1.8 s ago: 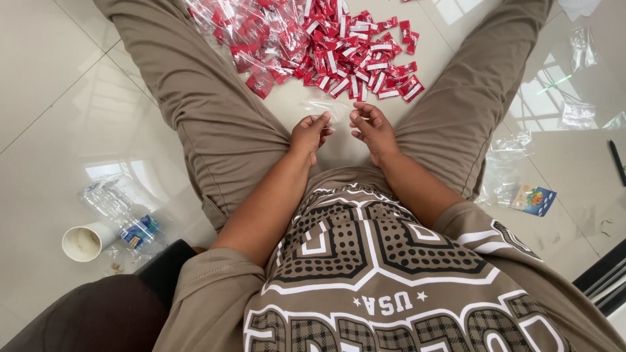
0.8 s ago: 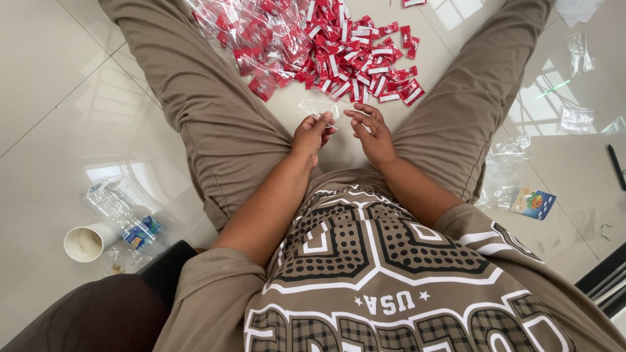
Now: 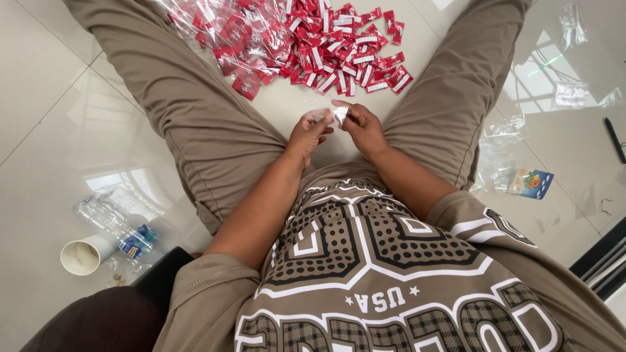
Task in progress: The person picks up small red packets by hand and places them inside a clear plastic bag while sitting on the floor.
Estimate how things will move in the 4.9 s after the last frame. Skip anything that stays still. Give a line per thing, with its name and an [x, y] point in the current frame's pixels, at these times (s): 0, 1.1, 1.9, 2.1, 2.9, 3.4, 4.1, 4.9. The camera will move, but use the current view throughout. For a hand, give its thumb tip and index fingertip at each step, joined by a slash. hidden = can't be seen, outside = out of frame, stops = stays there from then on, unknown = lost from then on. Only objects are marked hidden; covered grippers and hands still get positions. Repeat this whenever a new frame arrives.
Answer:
small clear plastic bag: [328, 116] [324, 122] [312, 117] [312, 116] [311, 116] [310, 116] [316, 113] [311, 117]
small red and white packet: [401, 81] [401, 81] hidden hidden [376, 106] [343, 121] [341, 117] [357, 99]
small red and white packet: [377, 86] [377, 86] [377, 86] [372, 98] [356, 105] stops
left hand: [332, 116]/[327, 113] [301, 97]/[305, 89] [284, 97]/[291, 89] [286, 98]/[293, 89] [289, 97]/[296, 88] [288, 98]/[295, 87] [300, 100]/[303, 87] [305, 104]/[301, 106]
right hand: [338, 116]/[338, 112] [323, 133]/[317, 110] [400, 91]/[405, 72] [382, 104]/[381, 80] [378, 112]/[381, 102] [351, 121]/[354, 119] [348, 117]/[349, 117] [356, 109]/[358, 100]

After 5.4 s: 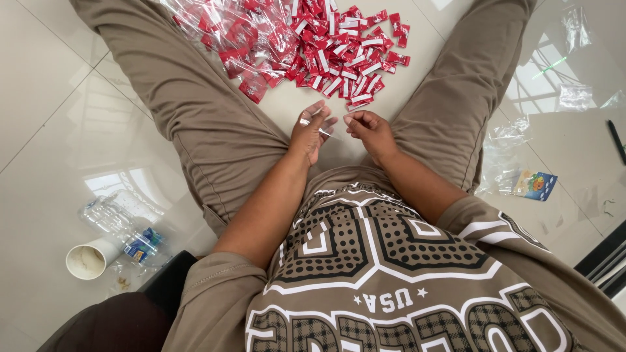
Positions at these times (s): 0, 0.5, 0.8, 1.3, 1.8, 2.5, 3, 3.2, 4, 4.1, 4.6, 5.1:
small clear plastic bag: [320, 124] [314, 115] [313, 114] [312, 114] [313, 116] stops
small red and white packet: [361, 100] [361, 100] [362, 106] [378, 97] [348, 110] [350, 107] [348, 109] [353, 107] [352, 107] [352, 107] [355, 105] [351, 108]
left hand: [327, 108]/[322, 103] [324, 116]/[322, 116] [323, 114]/[320, 115] [323, 115]/[320, 115] [325, 117]/[322, 115] stops
right hand: [346, 120]/[347, 117] [357, 110]/[362, 102] [363, 114]/[362, 100] [372, 99]/[379, 92] [350, 119]/[354, 114] [350, 115]/[355, 113] [348, 117]/[354, 113] [353, 114]/[358, 112] [352, 113]/[357, 111] [351, 114]/[357, 111] [355, 112]/[360, 110] [349, 116]/[355, 113]

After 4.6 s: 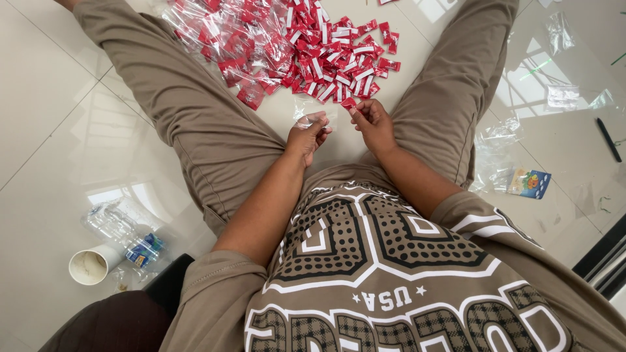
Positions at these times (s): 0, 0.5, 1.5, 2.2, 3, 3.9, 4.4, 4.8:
small clear plastic bag: [313, 115] [313, 115] [326, 116] [320, 115] [330, 117] [327, 118] [330, 120] [316, 114]
small red and white packet: [350, 104] [346, 107] [338, 121] [327, 116] [323, 108] [324, 112] [327, 110] [307, 105]
left hand: [325, 119]/[322, 115] [326, 119]/[323, 114] [335, 120]/[332, 122] [323, 114]/[323, 116] [334, 119]/[330, 118] [319, 115]/[319, 118] [321, 115]/[322, 119] [302, 112]/[305, 114]
right hand: [351, 111]/[356, 109] [345, 115]/[351, 112] [346, 121]/[351, 121] [352, 123]/[335, 116] [351, 125]/[331, 115] [347, 128]/[328, 115] [349, 131]/[330, 119] [377, 101]/[372, 92]

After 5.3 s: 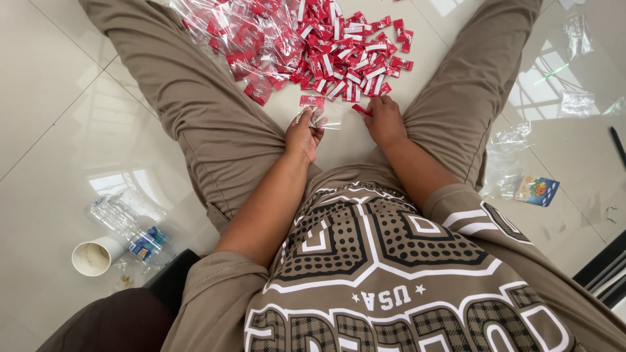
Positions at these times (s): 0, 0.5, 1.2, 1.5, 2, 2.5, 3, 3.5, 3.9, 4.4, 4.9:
small clear plastic bag: [319, 112] [315, 111] [330, 113] [333, 114] [333, 115] [334, 114] [331, 118] [333, 118] [335, 115] [317, 112] [321, 112]
small red and white packet: [312, 101] [308, 101] [326, 104] [327, 105] [328, 106] [329, 106] [331, 109] [330, 107] [332, 106] [311, 102] [315, 101]
small red and white packet: [362, 110] [353, 106] [341, 117] [342, 118] [331, 121] [328, 117] [327, 118] [327, 116] [328, 112] [310, 110] [313, 109]
small red and white packet: [382, 90] [382, 90] [382, 90] [382, 90] [382, 90] [382, 90] [382, 90] [382, 90] [382, 90] [382, 90] [370, 107]
left hand: [307, 109]/[309, 110] [303, 108]/[305, 109] [321, 110]/[322, 114] [322, 111]/[322, 114] [323, 114]/[323, 116] [322, 115]/[322, 116] [320, 116]/[322, 119] [320, 114]/[323, 118] [321, 113]/[322, 118] [304, 112]/[306, 115] [307, 113]/[308, 114]
right hand: [366, 119]/[371, 112] [361, 111]/[363, 106] [347, 119]/[352, 111] [348, 119]/[352, 114] [350, 129]/[345, 127] [357, 135]/[334, 125] [355, 138]/[332, 123] [363, 130]/[334, 113] [363, 129]/[333, 117] [387, 111]/[372, 97] [368, 115]/[372, 93]

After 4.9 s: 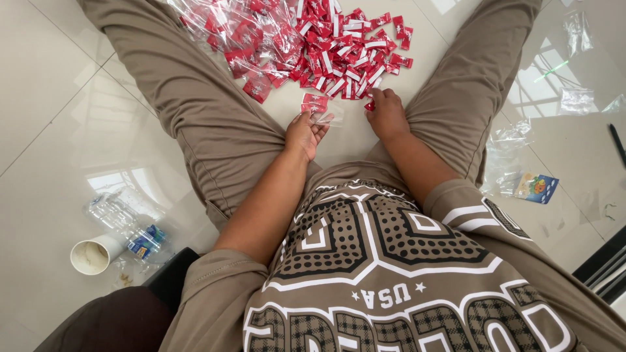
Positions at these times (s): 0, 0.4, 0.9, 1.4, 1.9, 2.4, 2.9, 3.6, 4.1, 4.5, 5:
small clear plastic bag: [321, 110] [318, 107] [320, 105] [325, 105] [333, 106] [336, 109] [333, 109] [333, 111] [333, 111] [337, 108] [338, 111]
small red and white packet: [315, 99] [313, 97] [314, 94] [321, 94] [327, 96] [333, 99] [329, 99] [332, 100] stops
small red and white packet: [313, 107] [311, 105] [313, 103] [318, 102] [324, 104] [330, 107] [326, 106] [329, 107] stops
small red and white packet: [371, 105] [375, 96] [355, 110] [340, 113] [338, 115] [329, 117] [328, 116] [327, 116] [327, 116] [329, 115] [332, 121]
left hand: [307, 110]/[308, 112] [305, 108]/[306, 110] [305, 106]/[308, 111] [310, 104]/[314, 109] [316, 106]/[320, 110] [311, 98]/[330, 108] [318, 110]/[319, 113] [319, 109]/[321, 113] [319, 109]/[321, 113] [322, 107]/[325, 110] [324, 112]/[325, 114]
right hand: [369, 112]/[372, 91] [375, 100]/[374, 94] [356, 114]/[357, 106] [352, 120]/[349, 111] [357, 117]/[348, 114] [358, 125]/[335, 119] [362, 128]/[334, 113] [364, 125]/[338, 108] [363, 126]/[337, 112] [361, 128]/[332, 114] [364, 128]/[334, 118]

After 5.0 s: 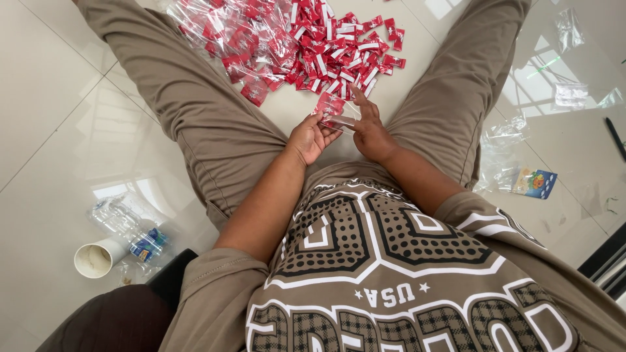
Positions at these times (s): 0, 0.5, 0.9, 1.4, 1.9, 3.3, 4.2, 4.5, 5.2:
small clear plastic bag: [335, 110] [332, 112] [331, 111] [333, 107] [329, 111] [333, 121] [275, 86] [272, 85] [277, 92]
small red and white packet: [329, 108] [326, 109] [327, 107] [330, 105] [329, 111] [333, 120] hidden hidden hidden
left hand: [320, 111]/[321, 113] [318, 109]/[322, 112] [319, 108]/[321, 111] [326, 107]/[327, 110] [326, 110]/[324, 111] [331, 114]/[328, 115] [283, 94]/[282, 94] [279, 95]/[256, 90] [284, 102]/[260, 84]
right hand: [361, 127]/[331, 117] [359, 127]/[329, 116] [360, 124]/[333, 108] [346, 116]/[346, 102] [345, 119]/[344, 109] [350, 113]/[351, 107] [408, 91]/[411, 78] [528, 123]/[535, 112] [496, 160]/[498, 158]

